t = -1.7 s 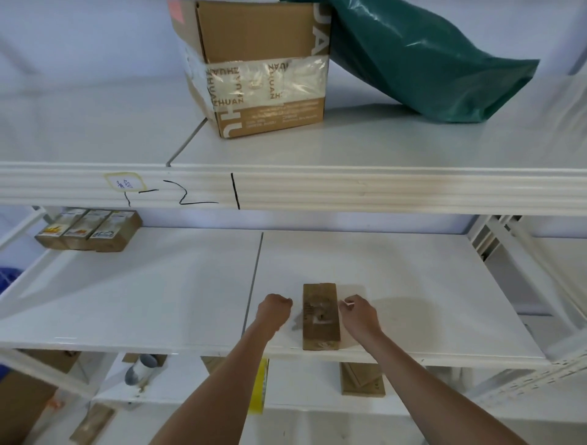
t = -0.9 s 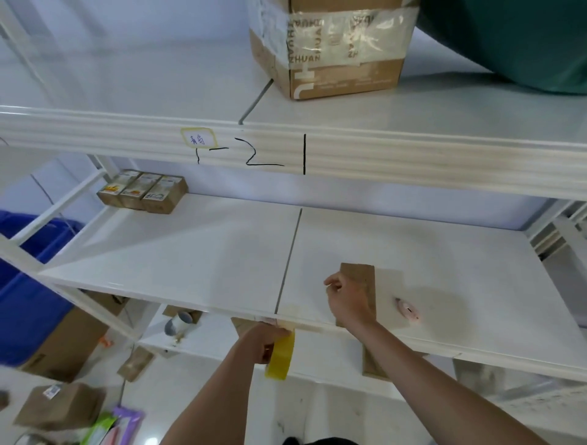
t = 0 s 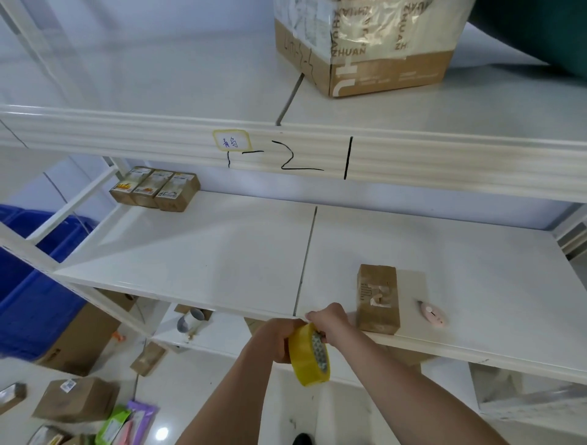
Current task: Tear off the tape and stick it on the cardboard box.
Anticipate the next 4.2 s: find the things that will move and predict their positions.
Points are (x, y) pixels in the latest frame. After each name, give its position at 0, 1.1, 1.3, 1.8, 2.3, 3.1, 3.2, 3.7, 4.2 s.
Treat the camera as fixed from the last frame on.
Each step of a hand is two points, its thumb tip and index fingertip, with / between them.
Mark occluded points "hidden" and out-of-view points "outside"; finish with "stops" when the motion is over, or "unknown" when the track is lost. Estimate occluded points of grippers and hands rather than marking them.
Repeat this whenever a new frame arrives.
yellow tape roll: (309, 354) (280, 334) (282, 335) (305, 334) (338, 309) (337, 301) (337, 299) (322, 295) (325, 293)
left hand: (312, 329)/(308, 341) (300, 305)/(296, 314) (306, 304)/(300, 308) (323, 309)/(329, 306) (346, 285)/(335, 290) (356, 276)/(336, 279) (358, 275)/(334, 278) (355, 284)/(324, 275) (355, 288)/(326, 271)
right hand: (305, 316)/(316, 320) (289, 298)/(294, 300) (293, 301)/(299, 305) (330, 285)/(336, 288) (383, 281)/(384, 284) (421, 272)/(421, 282) (423, 272)/(422, 283) (419, 289)/(420, 295) (415, 293)/(415, 300)

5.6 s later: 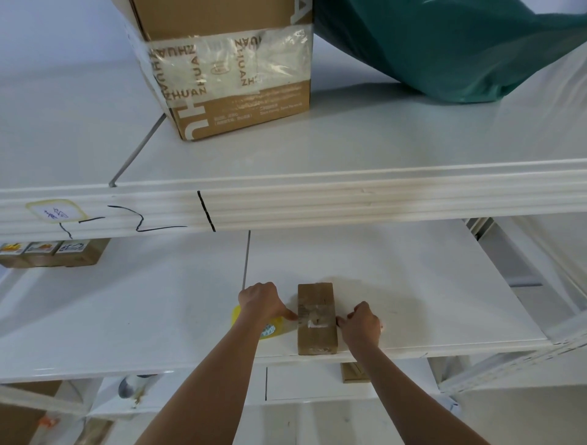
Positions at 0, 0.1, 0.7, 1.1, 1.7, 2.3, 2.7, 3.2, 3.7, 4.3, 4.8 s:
yellow tape roll: (264, 325) (264, 325) (264, 325) (265, 325) (251, 327) stops
small pink box cutter: (370, 321) (370, 321) (370, 321) (370, 321) (370, 321) (370, 321) (366, 316) (305, 288) (291, 313) (285, 316) (285, 317)
left hand: (299, 315)/(271, 302) (299, 315)/(270, 302) (299, 314)/(270, 301) (298, 314)/(270, 302) (275, 309)/(252, 310) (270, 309)/(248, 310) stops
right hand: (340, 316)/(353, 314) (342, 321)/(352, 314) (322, 316)/(333, 324) (307, 318)/(329, 325) (307, 318)/(330, 322) (315, 316)/(334, 317) (364, 311)/(376, 313) (307, 290)/(308, 286) (288, 312)/(289, 317) (284, 315)/(287, 318) (285, 317)/(287, 320)

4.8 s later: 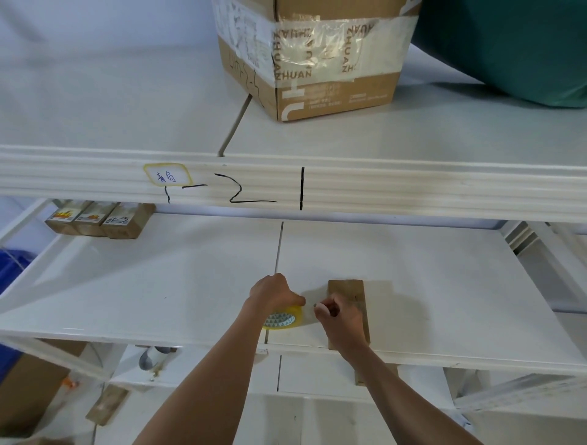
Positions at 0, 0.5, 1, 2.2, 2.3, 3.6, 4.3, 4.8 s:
yellow tape roll: (283, 317) (287, 317) (288, 315) (286, 335) (292, 340) (289, 397) (284, 397) (279, 389)
small pink box cutter: (322, 308) (332, 307) (332, 304) (378, 298) (391, 311) (397, 335) stops
left hand: (303, 299)/(285, 299) (313, 306)/(309, 293) (308, 309)/(299, 299) (302, 309)/(302, 309) (307, 313)/(307, 314) (296, 386)/(297, 360) (291, 374)/(274, 360) (288, 363)/(283, 363)
right hand: (319, 309)/(322, 312) (334, 306)/(336, 309) (332, 301)/(333, 303) (376, 290)/(377, 292) (386, 306)/(389, 308) (300, 352)/(295, 355) (296, 351)/(290, 355) (285, 336)/(280, 338)

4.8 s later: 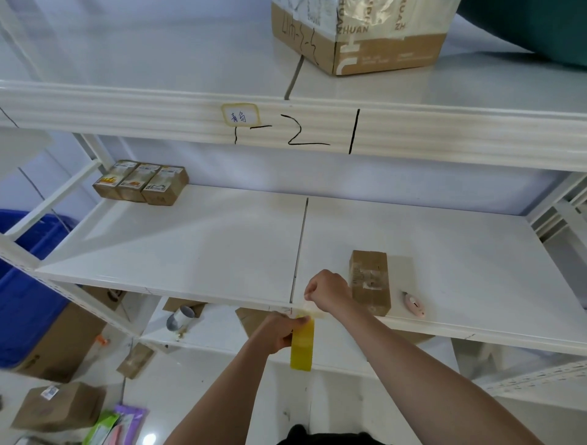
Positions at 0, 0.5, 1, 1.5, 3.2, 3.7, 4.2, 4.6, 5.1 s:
yellow tape roll: (302, 343) (301, 345) (301, 337) (308, 333) stops
left hand: (311, 320)/(306, 321) (311, 322)/(303, 324) (308, 319)/(298, 325) (307, 294)/(295, 302) (343, 286)/(344, 282) (349, 274)/(349, 283) (358, 272)/(352, 277) (365, 277)/(348, 277) (370, 286)/(350, 285)
right hand: (309, 296)/(305, 298) (312, 297)/(307, 299) (319, 281)/(317, 272) (349, 252)/(348, 249) (378, 277)/(397, 280) (380, 284)/(388, 289) (381, 280)/(386, 282) (377, 282)/(387, 284) (371, 286)/(381, 293)

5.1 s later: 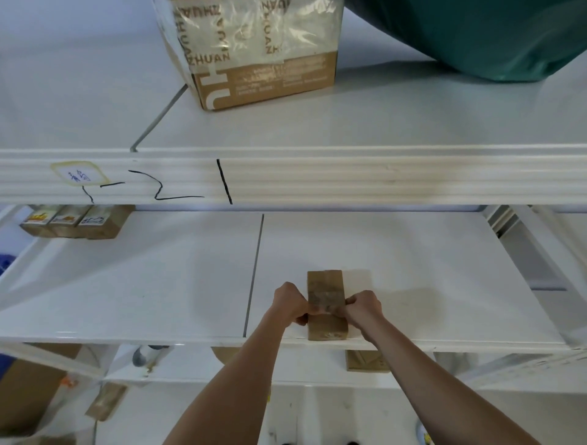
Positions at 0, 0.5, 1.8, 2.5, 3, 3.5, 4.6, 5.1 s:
small brown cardboard box: (327, 305) (327, 305) (323, 296) (327, 286) (325, 287) (330, 287) (329, 293) (331, 292)
left hand: (326, 310)/(307, 309) (324, 295)/(306, 304) (317, 287)/(309, 305) (315, 268)/(316, 281) (319, 257)/(318, 277) (337, 278)/(336, 279) (332, 301)/(320, 282) (325, 278)/(330, 287)
right hand: (327, 310)/(339, 314) (323, 290)/(348, 301) (329, 286)/(339, 297) (336, 272)/(332, 274) (335, 267)/(329, 275) (330, 276)/(325, 275) (329, 302)/(332, 279) (333, 279)/(334, 281)

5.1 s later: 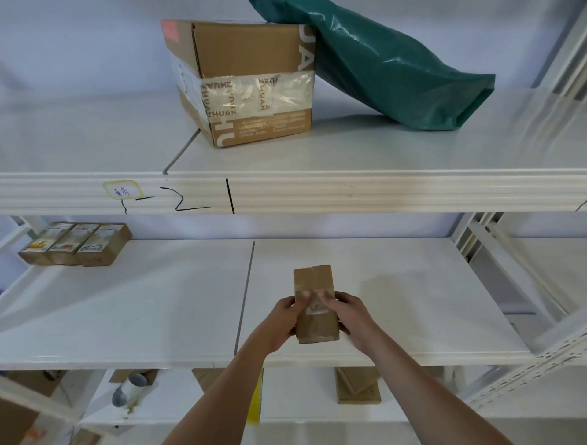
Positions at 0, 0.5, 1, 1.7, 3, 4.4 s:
small brown cardboard box: (316, 304) (311, 314) (318, 312) (314, 315) (311, 320) (311, 320)
yellow tape roll: (255, 401) (255, 401) (255, 401) (255, 401) (255, 401) (212, 406)
left hand: (310, 291)/(315, 302) (329, 306)/(301, 288) (310, 303)/(315, 301) (314, 301)/(302, 298) (227, 364)/(221, 365) (236, 365)/(248, 375)
right hand: (317, 291)/(318, 295) (337, 296)/(329, 301) (321, 301)/(319, 306) (313, 291)/(308, 306) (310, 309)/(311, 300) (236, 348)/(233, 358)

